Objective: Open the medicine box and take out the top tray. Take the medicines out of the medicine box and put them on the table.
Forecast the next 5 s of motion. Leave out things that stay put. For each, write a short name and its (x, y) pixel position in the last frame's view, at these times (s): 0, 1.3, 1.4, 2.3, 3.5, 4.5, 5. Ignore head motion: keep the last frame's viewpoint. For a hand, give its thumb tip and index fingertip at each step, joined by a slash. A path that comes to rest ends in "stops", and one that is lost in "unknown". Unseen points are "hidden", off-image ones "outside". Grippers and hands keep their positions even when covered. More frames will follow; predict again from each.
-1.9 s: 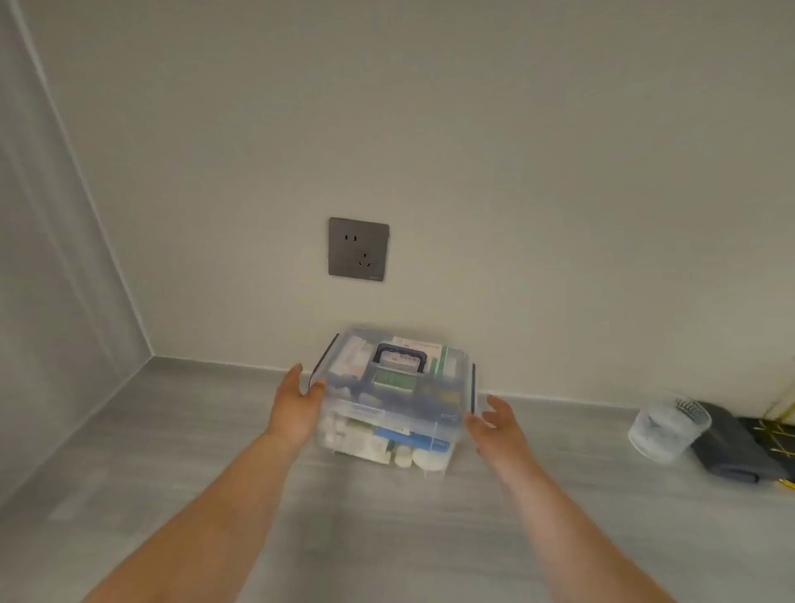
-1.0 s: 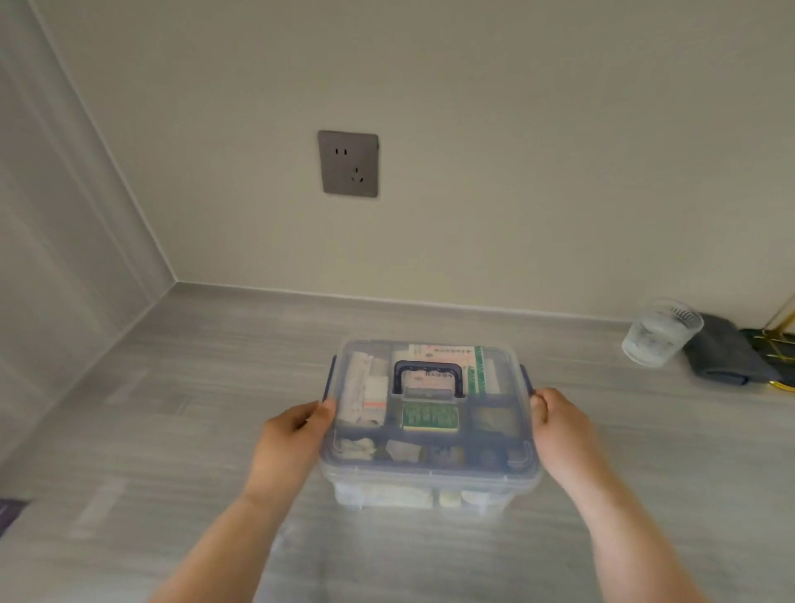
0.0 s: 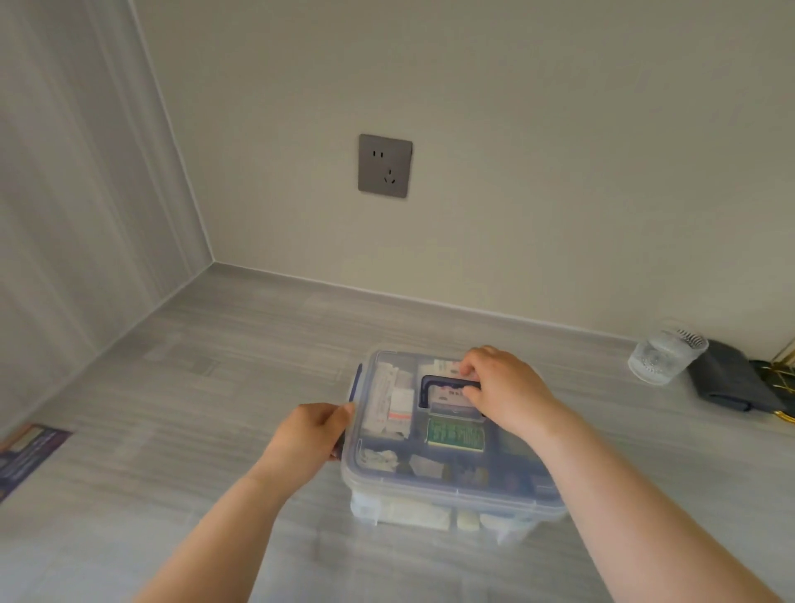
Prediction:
clear lid with blue handle: (455, 423) (518, 342) (515, 360) (516, 372) stops
translucent blue compartment tray: (452, 431) (457, 429) (457, 429) (456, 427) (379, 302) (376, 342) (376, 342)
left hand: (348, 397)/(354, 434) (412, 414)/(409, 387) (412, 415)/(407, 388) (388, 447)/(391, 440) (316, 278)/(326, 265) (369, 411)/(379, 377) (382, 433)/(391, 397)
right hand: (464, 379)/(456, 365) (542, 316)/(533, 311) (531, 337)/(525, 333) (515, 413)/(507, 408) (439, 283)/(437, 283) (471, 397)/(479, 361) (456, 446)/(459, 407)

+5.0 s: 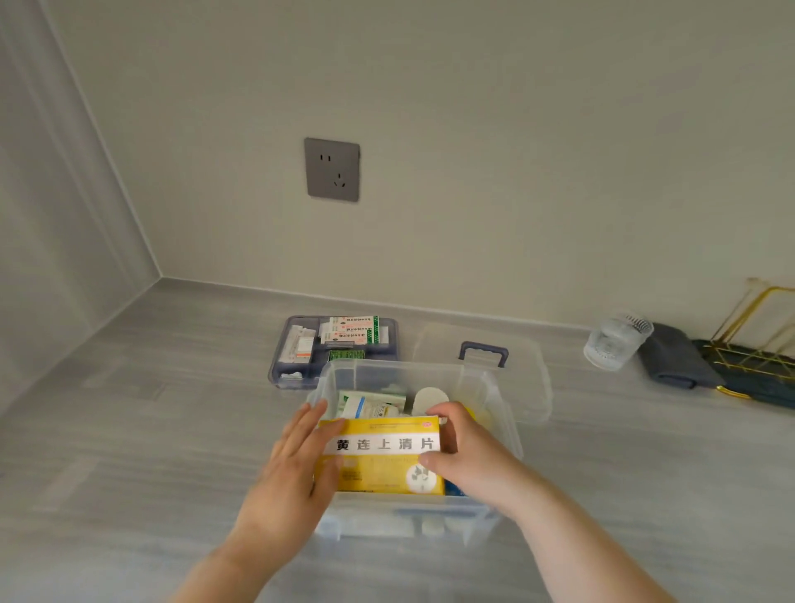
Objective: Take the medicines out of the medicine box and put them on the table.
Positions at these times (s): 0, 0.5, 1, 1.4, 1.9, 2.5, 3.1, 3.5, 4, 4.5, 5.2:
yellow medicine carton: (383, 456) (594, 437) (570, 523) (577, 518) stops
blue and green medicine carton: (453, 487) (453, 487) (453, 487) (434, 475) (442, 461) (593, 470) outside outside stops
white pill bottle with blue-striped label: (370, 409) (370, 409) (370, 409) (370, 409) (384, 423) (385, 407) outside outside outside stops
left hand: (336, 445)/(345, 406) (353, 461)/(354, 461) (363, 458)/(362, 467) (367, 453)/(375, 433) (379, 426)/(391, 402) (383, 429)/(391, 365) outside/(563, 593) outside/(507, 552) (383, 436)/(396, 420) (364, 457)/(361, 440) (339, 388)/(356, 383)
right hand: (414, 450)/(417, 409) (644, 466)/(651, 439) (612, 545)/(630, 518) (424, 470)/(424, 446) (422, 458)/(428, 443) (581, 452)/(588, 420) outside/(590, 551) outside/(582, 568) (477, 431)/(467, 409) (388, 470)/(387, 447) (378, 482)/(378, 445)

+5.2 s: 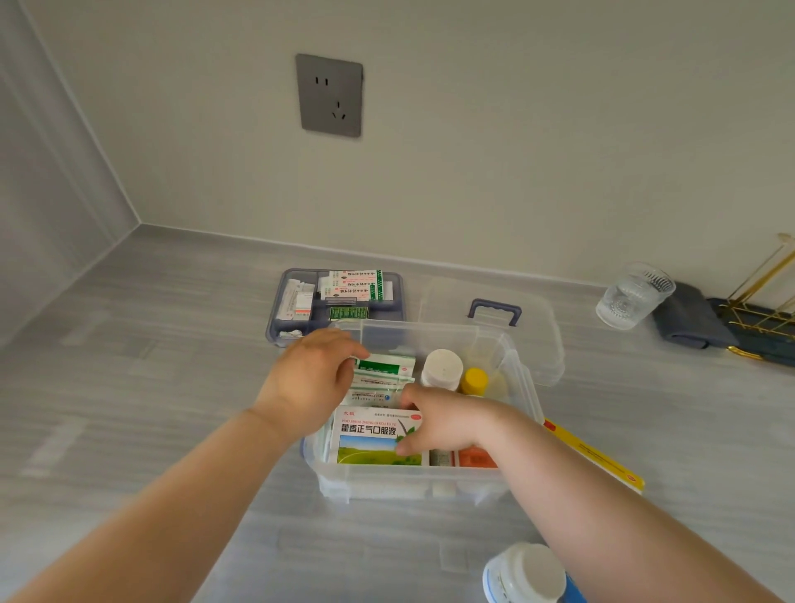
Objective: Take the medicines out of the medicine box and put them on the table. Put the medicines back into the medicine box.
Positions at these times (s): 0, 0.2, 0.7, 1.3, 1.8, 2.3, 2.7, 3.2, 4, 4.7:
white medicine carton with landscape picture: (379, 438) (380, 434) (538, 392) (626, 466) (605, 461) (600, 472) stops
green and white medicine carton: hidden hidden (385, 440) (405, 438) (393, 439) (426, 379) (263, 413) outside outside outside
left hand: (347, 351)/(365, 345) (344, 350)/(361, 336) (384, 389)/(395, 370) (403, 441)/(422, 414) (390, 446)/(404, 421) (410, 358)/(424, 346) (277, 385)/(275, 357) (45, 465)/(7, 394) outside (155, 462)/(190, 431)
right hand: (390, 448)/(388, 409) (394, 434)/(389, 389) (556, 397)/(558, 349) (635, 474)/(642, 428) (606, 479)/(621, 421) (578, 375)/(602, 331) (308, 368)/(302, 344) (61, 446)/(79, 413) outside (228, 448)/(220, 418)

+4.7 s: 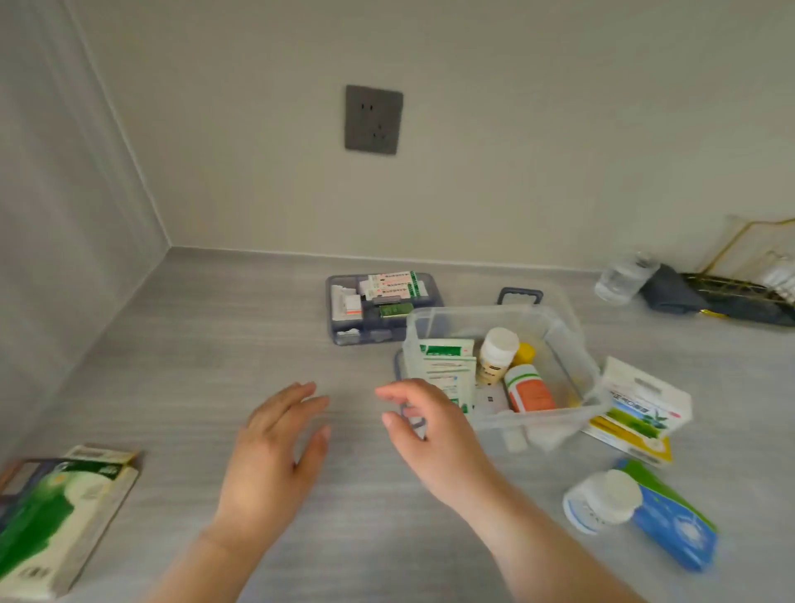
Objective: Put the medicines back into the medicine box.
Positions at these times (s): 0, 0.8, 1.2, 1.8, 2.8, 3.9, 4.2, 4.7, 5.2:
white medicine carton with landscape picture: (642, 404) (638, 395) (633, 394) (637, 380) (466, 401) (477, 397) stops
bunch of white and green medicine sachets: (445, 370) (445, 370) (445, 370) (445, 370) (445, 370) (441, 365) (437, 367) (451, 360) (456, 351)
left hand: (328, 425)/(326, 408) (533, 399)/(502, 419) (531, 396)/(499, 416) (458, 366)/(445, 326) (481, 357)/(445, 323) (420, 340)/(433, 334) (420, 338)/(435, 331) (418, 338)/(434, 334) (494, 392)/(480, 402)
right hand: (380, 410)/(365, 388) (630, 409)/(630, 353) (627, 401)/(623, 360) (635, 392)/(634, 362) (454, 400)/(436, 386) (466, 361)/(454, 343) (457, 365)/(448, 355) (463, 344)/(460, 339) (575, 360)/(566, 332)

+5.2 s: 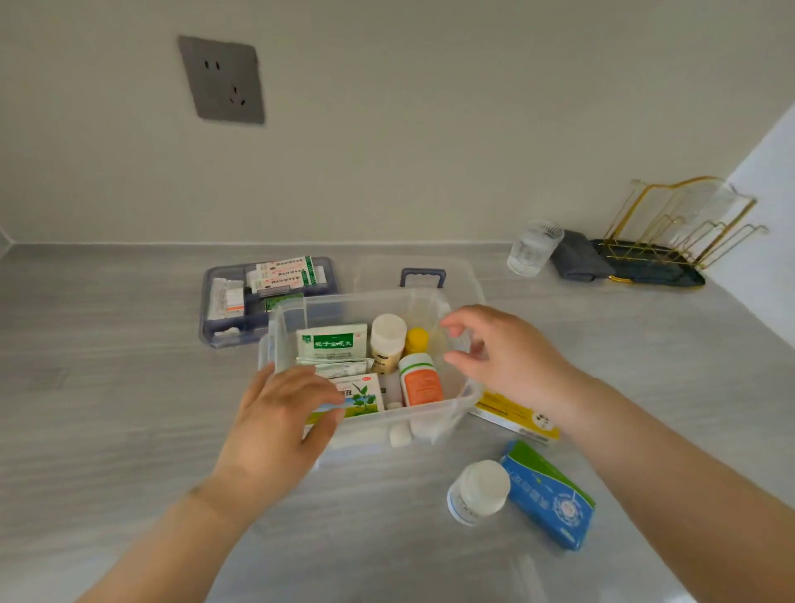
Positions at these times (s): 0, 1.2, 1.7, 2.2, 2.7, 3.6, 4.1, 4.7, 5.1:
yellow medicine carton: (515, 414) (515, 414) (515, 414) (510, 401) (522, 321) (349, 387) stops
blue and green medicine carton: (547, 494) (355, 389) (346, 396) (346, 396) (346, 396) hidden hidden hidden hidden
white pill bottle with blue-striped label: (478, 492) (478, 492) (478, 492) (478, 492) (478, 492) (478, 492) (477, 491) (424, 345) (420, 380)
left hand: (343, 398)/(339, 408) (308, 432)/(290, 352) (320, 422)/(305, 355) (362, 386)/(329, 390) (358, 385)/(324, 358) (309, 382)/(309, 374) (366, 412)/(346, 411) (361, 412)/(350, 414) (361, 410)/(351, 418)
right hand: (440, 352)/(435, 320) (356, 410)/(327, 350) (372, 354)/(358, 322) (498, 427)/(495, 362) (506, 361)/(521, 264) (378, 370)/(367, 310) (463, 523)/(479, 452) (407, 337)/(417, 284) (396, 357)/(415, 343)

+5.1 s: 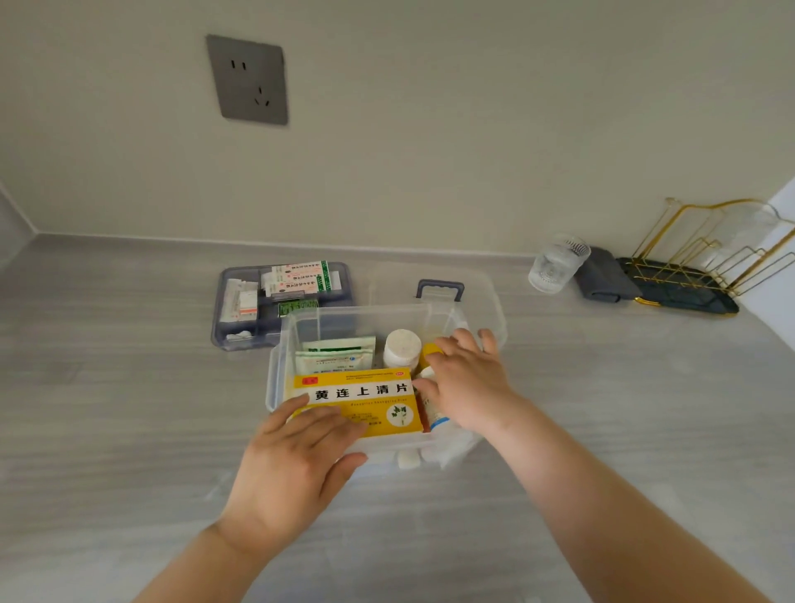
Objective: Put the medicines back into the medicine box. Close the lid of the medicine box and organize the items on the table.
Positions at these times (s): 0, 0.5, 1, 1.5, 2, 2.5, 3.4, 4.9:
clear lid with blue handle: (437, 305) (437, 305) (437, 305) (437, 305) (437, 305) (437, 305) (436, 300) (386, 369)
translucent blue compartment tray: (283, 303) (283, 303) (286, 302) (299, 227) (390, 369) (390, 374) (384, 379) (384, 379)
white pill bottle with blue-striped label: (432, 398) (460, 414) (460, 414) (460, 414) hidden hidden hidden hidden
left hand: (371, 438)/(360, 440) (199, 328)/(194, 314) (215, 314)/(218, 311) (188, 232)/(182, 200) (277, 372)/(278, 337) (284, 366)/(279, 322) (327, 336)/(333, 295) (299, 364)/(295, 341)
right hand: (409, 376)/(430, 361) (354, 222)/(344, 245) (342, 286)/(336, 295) (385, 207)/(369, 190) (477, 353)/(463, 332) (464, 343)/(466, 325) (452, 284)/(438, 287) (372, 346)/(367, 298)

